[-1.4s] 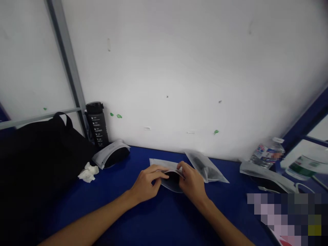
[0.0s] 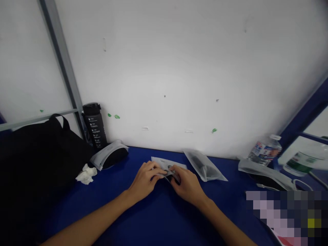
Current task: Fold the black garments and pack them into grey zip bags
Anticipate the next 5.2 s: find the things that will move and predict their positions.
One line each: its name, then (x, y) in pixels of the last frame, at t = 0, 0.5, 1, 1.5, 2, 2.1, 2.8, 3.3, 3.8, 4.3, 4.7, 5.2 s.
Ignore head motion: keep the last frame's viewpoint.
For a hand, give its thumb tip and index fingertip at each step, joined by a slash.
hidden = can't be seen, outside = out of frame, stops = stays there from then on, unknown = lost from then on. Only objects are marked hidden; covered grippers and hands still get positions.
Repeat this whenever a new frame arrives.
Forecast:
left hand: (161, 174)/(167, 174) (163, 178)/(166, 181) (163, 177)/(165, 178) (161, 179)/(167, 165) (156, 179)/(170, 167) (157, 178)/(170, 166) (161, 173)/(162, 162) (162, 174)/(163, 167) (161, 173)/(163, 167) (162, 175)/(162, 169) (161, 176)/(161, 176) (160, 176)/(161, 180)
right hand: (174, 179)/(169, 173) (177, 181)/(174, 180) (170, 185)/(166, 182) (165, 181)/(160, 179) (165, 182)/(162, 183) (166, 182)/(164, 183) (169, 176)/(169, 178) (169, 176)/(168, 179) (169, 177)/(168, 180) (169, 178)/(168, 181) (168, 179)/(167, 182) (169, 181)/(166, 184)

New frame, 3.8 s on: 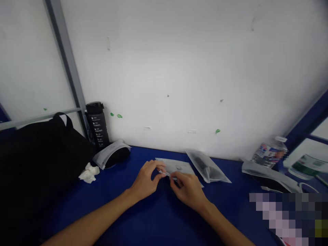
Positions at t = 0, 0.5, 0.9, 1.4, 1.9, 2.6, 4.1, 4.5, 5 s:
grey zip bag with logo, holding a black garment: (177, 169) (177, 170) (177, 170) (177, 170) (177, 170) (177, 170) (173, 168) (165, 163) (168, 173)
left hand: (164, 173)/(166, 167) (164, 175)/(165, 169) (164, 176)/(164, 176) (163, 176)/(164, 180) (162, 176)/(164, 182) (166, 173)/(163, 170) (153, 162)/(153, 167) (144, 154)/(141, 157) (149, 157)/(146, 158)
right hand: (171, 177)/(170, 180) (171, 178)/(170, 181) (171, 180)/(169, 183) (171, 181)/(169, 185) (170, 181)/(168, 184) (169, 178)/(168, 181) (175, 174)/(173, 175) (182, 170)/(181, 172) (174, 178)/(173, 171)

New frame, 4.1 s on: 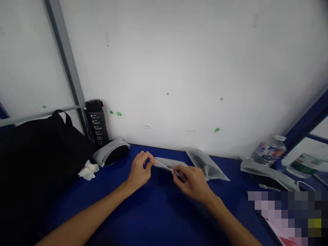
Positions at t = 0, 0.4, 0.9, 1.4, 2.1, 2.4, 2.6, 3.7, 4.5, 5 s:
grey zip bag with logo, holding a black garment: (172, 166) (164, 161) (167, 170) (166, 169) (205, 156) (205, 155) (200, 154) (200, 155) (198, 162) (198, 166)
grey zip bag holding a black garment: (207, 165) (207, 165) (207, 165) (207, 165) (207, 165) (207, 165) (207, 165) (189, 162) (176, 163) (155, 170)
left hand: (152, 160)/(152, 165) (144, 152)/(140, 154) (148, 155)/(146, 156) (150, 165)/(150, 155) (153, 165)/(152, 156) (153, 165)/(152, 156) (153, 166)/(153, 157) (152, 168)/(155, 159) (156, 165)/(155, 157) (166, 174)/(167, 173)
right hand: (174, 171)/(172, 172) (181, 168)/(180, 169) (173, 176)/(171, 169) (170, 182)/(168, 160) (206, 158)/(215, 155) (195, 161)/(212, 154) (193, 168)/(205, 149) (196, 175)/(192, 169) (189, 160)/(190, 161) (169, 182)/(172, 181)

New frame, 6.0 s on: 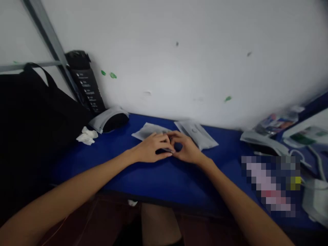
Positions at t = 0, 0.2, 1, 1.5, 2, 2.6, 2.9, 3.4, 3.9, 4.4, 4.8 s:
grey zip bag holding a black garment: (154, 135) (157, 137) (148, 138) (155, 136) (154, 136) (152, 137) (149, 138) (152, 136) (155, 136) (157, 135) (158, 135)
left hand: (171, 153)/(174, 153) (173, 152)/(174, 152) (173, 150)/(175, 151) (173, 149)/(174, 150) (171, 150)/(173, 150) (164, 148)/(175, 148) (162, 146)/(176, 148) stops
right hand: (168, 150)/(173, 151) (170, 149)/(174, 150) (172, 148)/(171, 148) (174, 148)/(173, 148) (174, 148)/(176, 149) (168, 148)/(175, 150) (170, 148)/(178, 150) (170, 146)/(178, 147) stops

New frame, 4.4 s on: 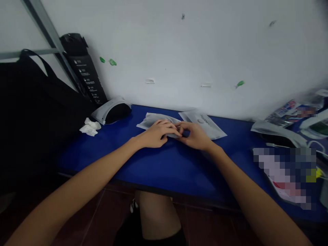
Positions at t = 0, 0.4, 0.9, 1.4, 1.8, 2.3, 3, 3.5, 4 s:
grey zip bag holding a black garment: (160, 124) (161, 124) (161, 124) (161, 124) (161, 124) (161, 124) (161, 125) (164, 124) (167, 125)
left hand: (165, 137)/(181, 138) (163, 137)/(182, 138) (159, 137)/(181, 138) (158, 138)/(181, 139) (160, 137)/(182, 139) (158, 139)/(182, 139) (155, 135)/(179, 128) (154, 135)/(177, 131) (152, 132)/(176, 128)

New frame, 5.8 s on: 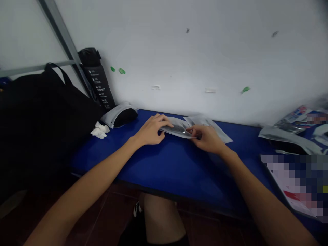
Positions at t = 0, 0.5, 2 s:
left hand: (163, 132)/(173, 128) (167, 130)/(173, 132) (174, 138)/(176, 130)
right hand: (193, 139)/(195, 139) (190, 139)/(193, 140) (176, 143)/(175, 129)

